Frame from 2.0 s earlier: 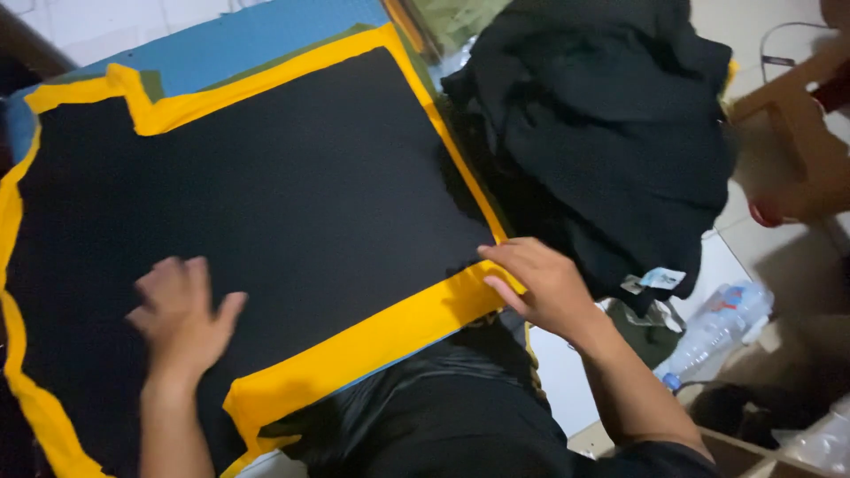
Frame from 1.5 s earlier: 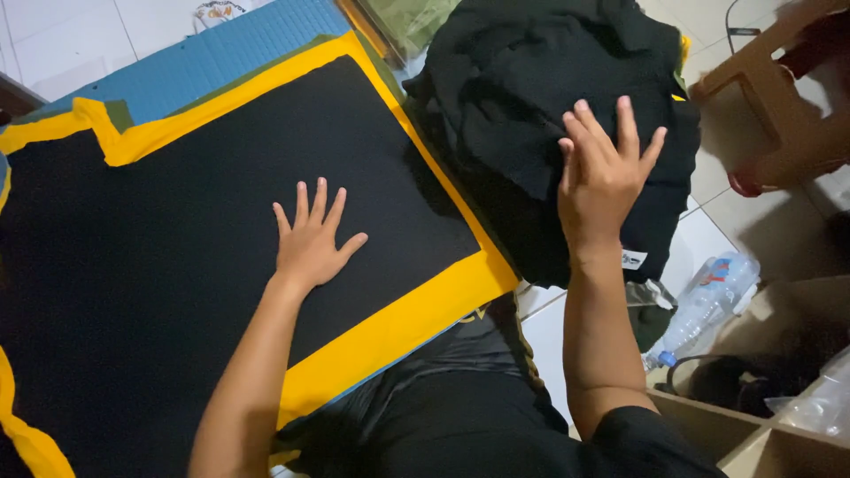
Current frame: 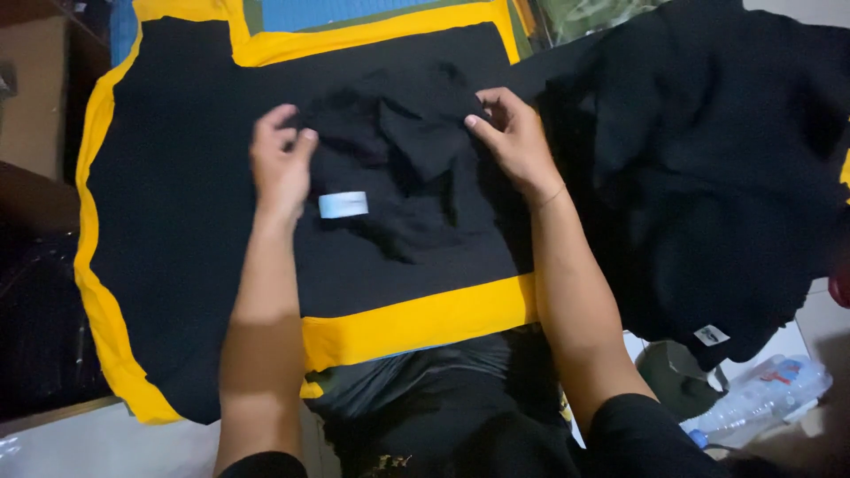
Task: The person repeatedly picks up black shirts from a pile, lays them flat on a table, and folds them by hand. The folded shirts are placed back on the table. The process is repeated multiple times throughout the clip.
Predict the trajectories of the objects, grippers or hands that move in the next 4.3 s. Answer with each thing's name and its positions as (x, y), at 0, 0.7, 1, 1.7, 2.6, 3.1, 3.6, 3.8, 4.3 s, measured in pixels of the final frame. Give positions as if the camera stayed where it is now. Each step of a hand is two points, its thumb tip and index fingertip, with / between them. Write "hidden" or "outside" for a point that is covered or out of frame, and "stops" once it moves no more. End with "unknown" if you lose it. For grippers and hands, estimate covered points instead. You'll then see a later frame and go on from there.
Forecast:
black T-shirt: (418, 159) (373, 161) (363, 168) (358, 179) (364, 186) (350, 232) (345, 207) (353, 185) (367, 172)
left hand: (312, 137)/(291, 107) (217, 136)/(217, 117) (208, 140)/(183, 117) (182, 140)/(174, 127) (312, 237)/(313, 234) (228, 238)/(215, 207) (242, 146)/(240, 138) (208, 88)/(203, 96) (235, 78)/(221, 76)
right hand: (466, 121)/(468, 98) (445, 135)/(456, 81) (472, 137)/(464, 97) (401, 151)/(409, 154) (472, 152)/(482, 137) (458, 211)/(464, 165) (447, 161)/(444, 150) (503, 105)/(507, 93) (484, 24)/(498, 19)

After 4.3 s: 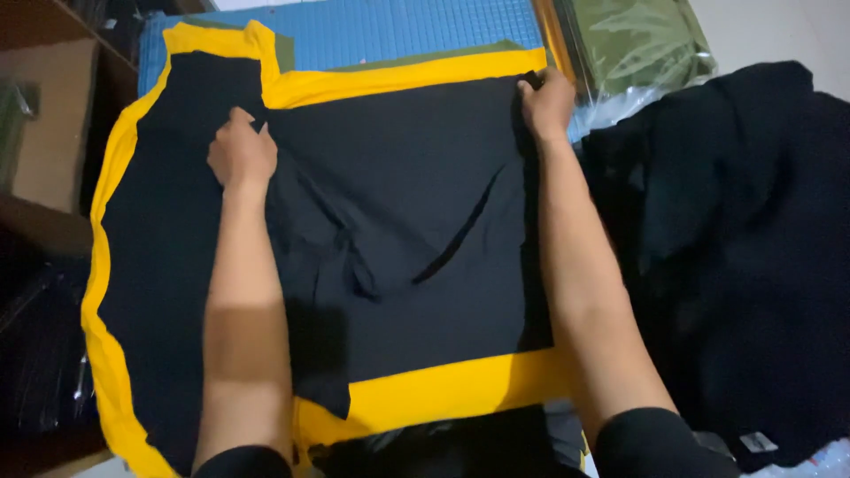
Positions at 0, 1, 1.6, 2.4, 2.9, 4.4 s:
black T-shirt: (392, 226) (401, 238) (377, 264) (369, 273) (347, 302) (329, 278)
left hand: (263, 127)/(249, 123) (404, 216)/(383, 196) (316, 335)/(299, 334) (148, 419)/(168, 407) (160, 446)/(179, 429) (147, 364)/(147, 358)
right hand: (521, 80)/(535, 76) (462, 199)/(473, 183) (557, 266)/(557, 246) (569, 275)/(570, 268) (578, 419)/(576, 372) (232, 144)/(212, 145)

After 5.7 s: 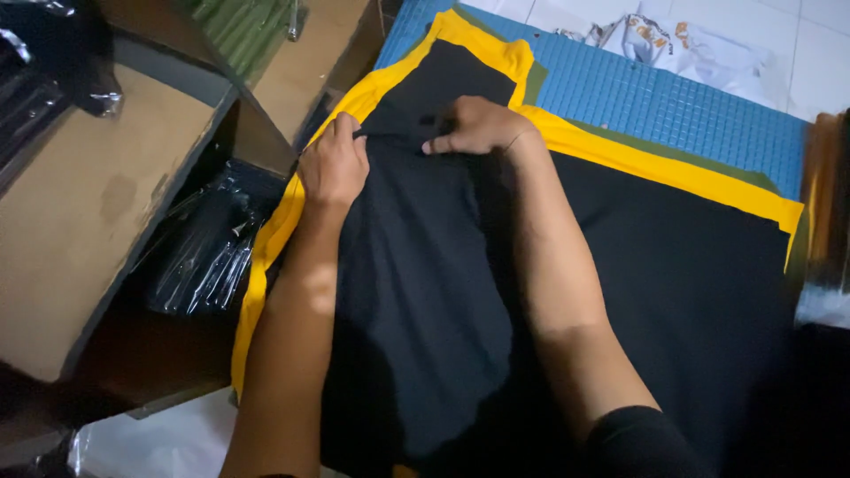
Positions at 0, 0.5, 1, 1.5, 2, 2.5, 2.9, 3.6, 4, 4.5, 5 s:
black T-shirt: (498, 299) (501, 296) (498, 294) (496, 290) (496, 288) (498, 304) (496, 292) (492, 291) (510, 316) (506, 315) (526, 331)
left hand: (363, 139)/(353, 130) (371, 134)/(354, 125) (359, 123)/(345, 124) (350, 122)/(338, 128) (353, 123)/(342, 128) (347, 118)/(338, 124) (342, 120)/(334, 122) (336, 122)/(329, 124) (368, 217)/(355, 207) (315, 334)/(288, 333) (307, 383)/(316, 359)
right hand: (419, 150)/(440, 142) (520, 70)/(515, 52) unknown

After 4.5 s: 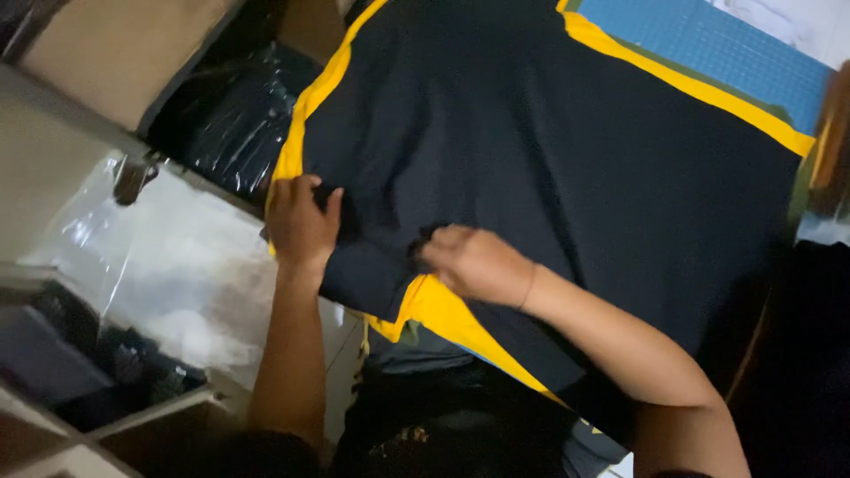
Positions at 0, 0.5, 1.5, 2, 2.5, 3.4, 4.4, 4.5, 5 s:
black T-shirt: (518, 186) (536, 194) (525, 191) (537, 194) (543, 199) (541, 192) (561, 205) (570, 207) (504, 192)
left hand: (338, 190)/(315, 182) (327, 225)/(339, 202) (316, 168)/(301, 166) (296, 126)/(288, 130) (374, 23)/(366, 11) (437, 318)/(441, 287) (424, 320)/(413, 309) (446, 308)/(422, 294) (565, 157)/(569, 111)
right hand: (435, 273)/(422, 260) (442, 226)/(424, 212) (375, 316)/(367, 307) (373, 342)/(361, 309) (430, 309)/(416, 294) (660, 421)/(698, 445) (715, 394)/(750, 392) (748, 333)/(771, 328) (781, 154)/(799, 160)

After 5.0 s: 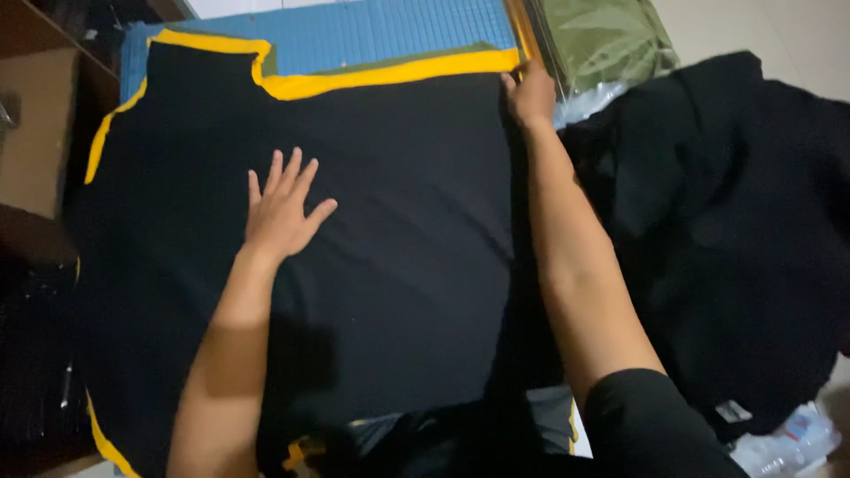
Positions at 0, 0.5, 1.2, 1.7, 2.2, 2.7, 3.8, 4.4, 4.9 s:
black T-shirt: (332, 246) (334, 250) (204, 159) stops
black T-shirt: (724, 239) (724, 239) (724, 239) (724, 239) (724, 239) (724, 239) (663, 232) (407, 255) (413, 287)
black T-shirt: hidden hidden hidden hidden hidden hidden hidden (753, 278) (752, 240)
left hand: (333, 200)/(312, 160) (317, 182)/(289, 149) (294, 187)/(275, 150) (226, 219)/(211, 186) (221, 328)/(186, 296) (272, 302)/(242, 266) (608, 266)/(636, 244) (280, 174)/(277, 170) (325, 248)/(293, 204)
right hand: (502, 74)/(517, 70) (511, 56)/(520, 54) (319, 169)/(323, 126) (434, 118)/(432, 83) (434, 249)/(443, 200) (549, 333)/(554, 303) (659, 295)/(668, 278) (513, 272)/(516, 242) (675, 276)/(703, 241)

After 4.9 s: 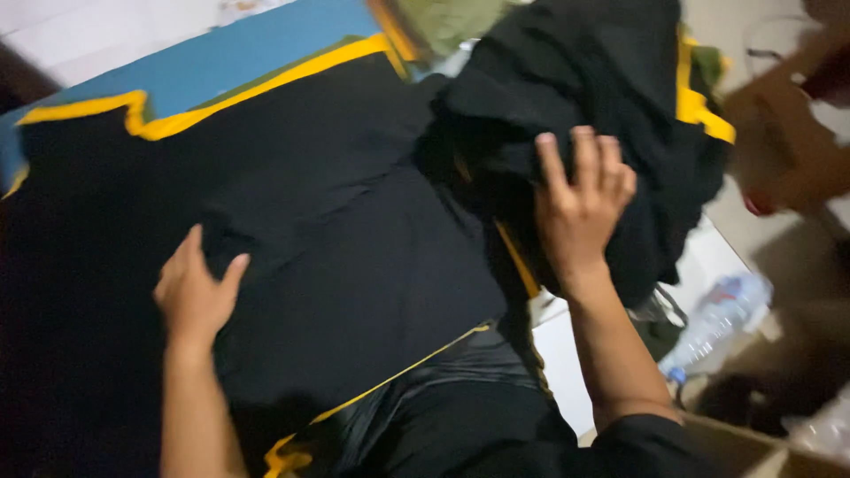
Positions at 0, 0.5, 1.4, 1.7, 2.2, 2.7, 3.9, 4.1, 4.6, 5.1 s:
black T-shirt: (345, 272) (330, 273) (317, 263) (303, 269) (324, 270) (320, 278) (329, 270) (315, 283) (321, 269) (302, 274)
black T-shirt: (578, 126) (579, 141) (501, 169) (501, 169) (501, 169) (501, 169) (501, 169) (501, 169) hidden hidden
left hand: (242, 259)/(197, 227) (241, 258)/(198, 227) (131, 283)/(122, 281) (5, 298)/outside (149, 281)/(124, 270) (192, 318)/(162, 333) (205, 463)/(209, 437) (91, 426)/(98, 428) (169, 385)/(145, 388) (18, 417)/(21, 419)
right hand: (546, 181)/(546, 140) (698, 37)/(683, 18) (343, 144)/(335, 121) (333, 152)/(341, 134) (370, 193)/(365, 170) (371, 179)/(370, 144) (471, 276)/(466, 244) (380, 250)/(361, 213) (105, 296)/(65, 261) (73, 232)/(71, 225)

